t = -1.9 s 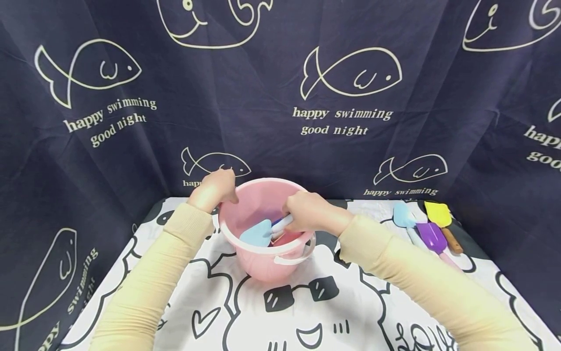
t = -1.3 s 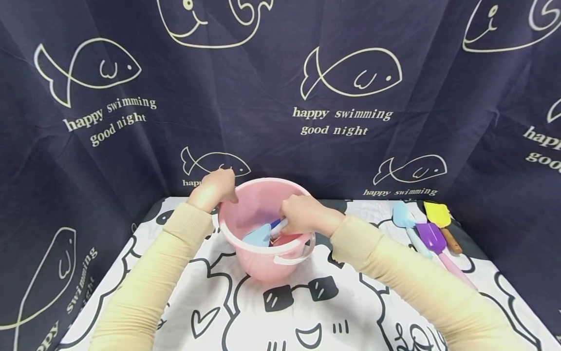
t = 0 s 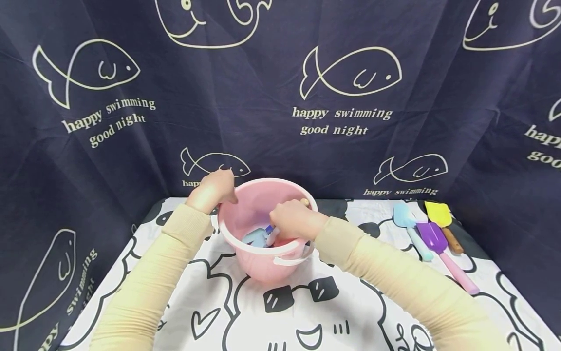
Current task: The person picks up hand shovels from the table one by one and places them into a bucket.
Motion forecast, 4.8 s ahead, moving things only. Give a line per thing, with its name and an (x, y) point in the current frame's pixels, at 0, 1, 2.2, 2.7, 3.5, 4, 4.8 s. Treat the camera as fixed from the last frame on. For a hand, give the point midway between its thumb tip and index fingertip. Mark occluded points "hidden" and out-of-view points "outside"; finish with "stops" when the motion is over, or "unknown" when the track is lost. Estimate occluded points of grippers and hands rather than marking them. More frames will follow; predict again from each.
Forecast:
right hand: (280, 238) (285, 234) (315, 208) (341, 200) (390, 200) (417, 207) (429, 222)

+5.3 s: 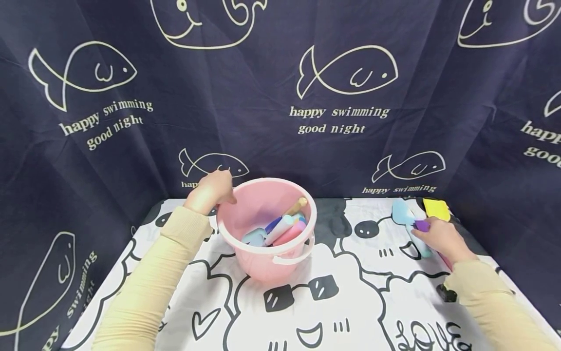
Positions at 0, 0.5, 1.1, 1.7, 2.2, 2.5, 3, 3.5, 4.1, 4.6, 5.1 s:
light blue hand shovel: (409, 227) (409, 227) (410, 227) (411, 227) (412, 226) (412, 225) (410, 224) (410, 219) (408, 198) (405, 182) (396, 168)
right hand: (427, 229) (424, 238) stops

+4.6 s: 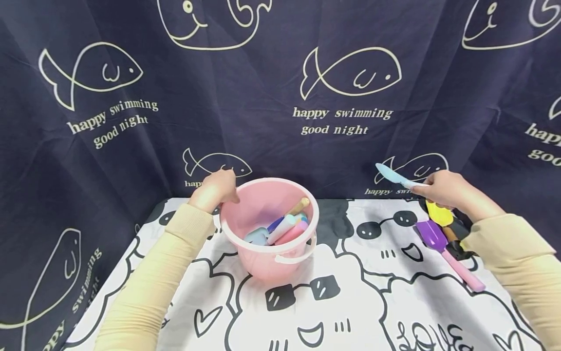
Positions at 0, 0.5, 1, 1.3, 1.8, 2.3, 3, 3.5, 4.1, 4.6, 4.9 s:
light blue hand shovel: (408, 183) (399, 169) (383, 167) (371, 171) (350, 181) (334, 192) (309, 198) (297, 200) (288, 205) (287, 206) (283, 207)
right hand: (427, 197) (419, 181) (404, 176) (394, 178) (375, 187) (359, 196) (332, 198) (317, 200) (303, 204) (298, 205) (292, 204)

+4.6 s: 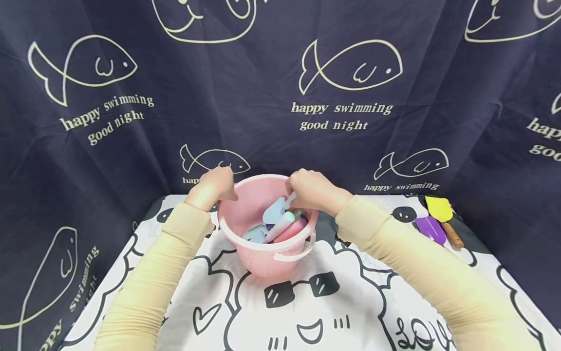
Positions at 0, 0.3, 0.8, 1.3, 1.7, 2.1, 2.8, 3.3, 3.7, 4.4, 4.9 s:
light blue hand shovel: (286, 204) (282, 204) (278, 206) (275, 211) stops
right hand: (296, 202) (290, 201) (287, 202) (284, 204) (284, 206) (282, 201) (299, 185) (340, 168) (386, 169) (432, 191) (444, 210)

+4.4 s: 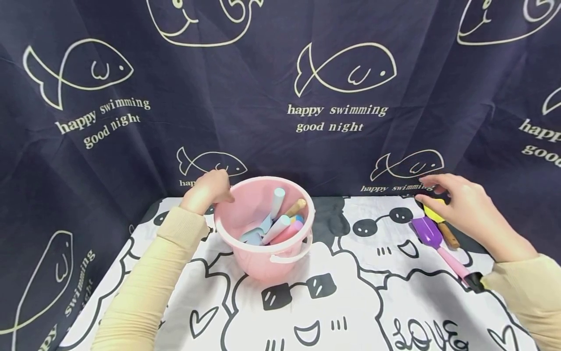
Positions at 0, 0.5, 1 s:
right hand: (426, 191) (439, 210) (442, 232)

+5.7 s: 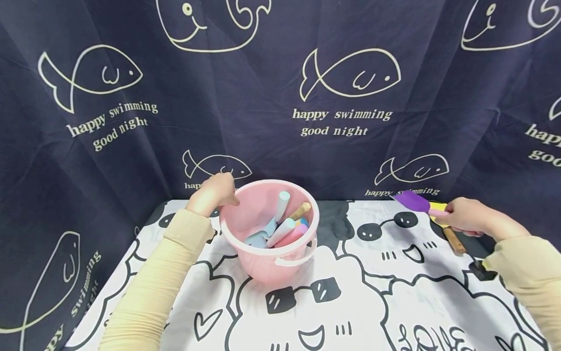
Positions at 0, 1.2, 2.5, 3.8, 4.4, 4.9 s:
purple shovel with pink handle: hidden (395, 179) (330, 180) (279, 225) (279, 235) (277, 240)

